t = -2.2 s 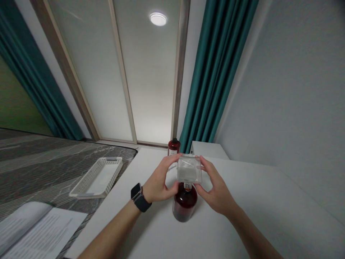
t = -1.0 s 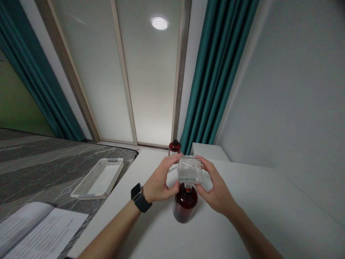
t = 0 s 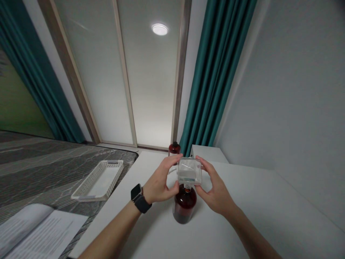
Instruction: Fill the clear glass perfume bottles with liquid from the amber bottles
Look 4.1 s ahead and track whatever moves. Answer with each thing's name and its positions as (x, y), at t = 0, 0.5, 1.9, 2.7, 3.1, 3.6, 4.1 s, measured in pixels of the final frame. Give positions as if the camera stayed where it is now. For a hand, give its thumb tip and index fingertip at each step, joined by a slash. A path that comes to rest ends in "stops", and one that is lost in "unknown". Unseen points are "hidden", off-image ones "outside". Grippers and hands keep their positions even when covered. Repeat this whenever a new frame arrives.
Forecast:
right hand: (197, 182)/(198, 159) (197, 183)/(198, 160) (198, 183)/(199, 162) (197, 182)/(199, 166) (197, 182)/(200, 167) (198, 182)/(200, 168) (198, 183)/(199, 163)

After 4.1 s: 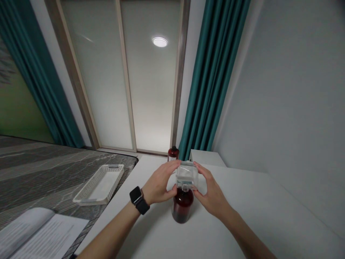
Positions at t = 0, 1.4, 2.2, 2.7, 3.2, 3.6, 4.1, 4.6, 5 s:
clear square glass perfume bottle: (187, 176) (187, 177) (188, 179) (188, 178) (187, 174) (186, 174) (184, 175) (187, 175) (205, 183)
left hand: (175, 184)/(182, 164) (175, 184)/(182, 167) (175, 185)/(183, 171) (175, 185)/(183, 168) (175, 184)/(182, 161) (177, 181)/(180, 162) (178, 174)/(179, 169) (179, 174)/(181, 172) (170, 179)/(172, 173)
right hand: (195, 184)/(196, 166) (195, 185)/(197, 170) (195, 185)/(197, 177) (195, 185)/(197, 172) (194, 184)/(194, 163) (191, 184)/(194, 163) (190, 179)/(190, 167) (192, 185)/(194, 167) (210, 189)/(212, 172)

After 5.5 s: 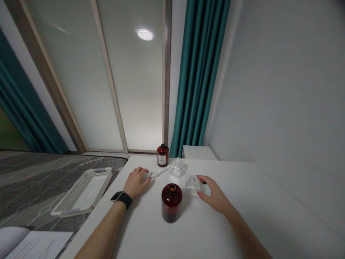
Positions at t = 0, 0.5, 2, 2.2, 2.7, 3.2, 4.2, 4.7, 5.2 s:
uncapped amber bottle: (171, 203) (171, 203) (171, 203) (171, 203) (171, 203) (172, 202) (166, 179) (165, 177) (165, 176)
white spray pump with dip tube: (154, 175) (153, 176) (166, 167) (175, 168) (184, 171) (203, 161) (193, 173) (193, 175) (191, 179)
left hand: (149, 177)/(149, 174) (150, 178)/(150, 176) (164, 172)/(164, 168) (174, 174)/(174, 169) (186, 175)/(186, 168) (171, 206)/(169, 177) (166, 181)/(165, 166) (165, 179)/(162, 163) (170, 192)/(175, 184)
right hand: (200, 191)/(196, 177) (198, 192)/(195, 179) (202, 181)/(199, 172) (194, 179)/(192, 171) (194, 175)/(194, 168) (201, 164)/(205, 156) (192, 177)/(196, 164) (191, 181)/(196, 166) (190, 185)/(194, 168)

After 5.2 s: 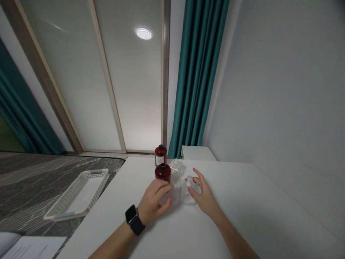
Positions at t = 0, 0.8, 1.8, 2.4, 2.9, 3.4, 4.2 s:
clear square glass perfume bottle: (188, 194) (191, 195) (190, 197) (189, 198) stops
white spray pump with dip tube: (189, 181) (190, 185) (189, 187) (190, 188) stops
left hand: (168, 195)/(173, 186) (187, 202)/(185, 183) (186, 205)/(185, 185) stops
right hand: (189, 187)/(193, 170) (191, 190)/(192, 170) (194, 193)/(191, 172) (190, 193)/(190, 173) stops

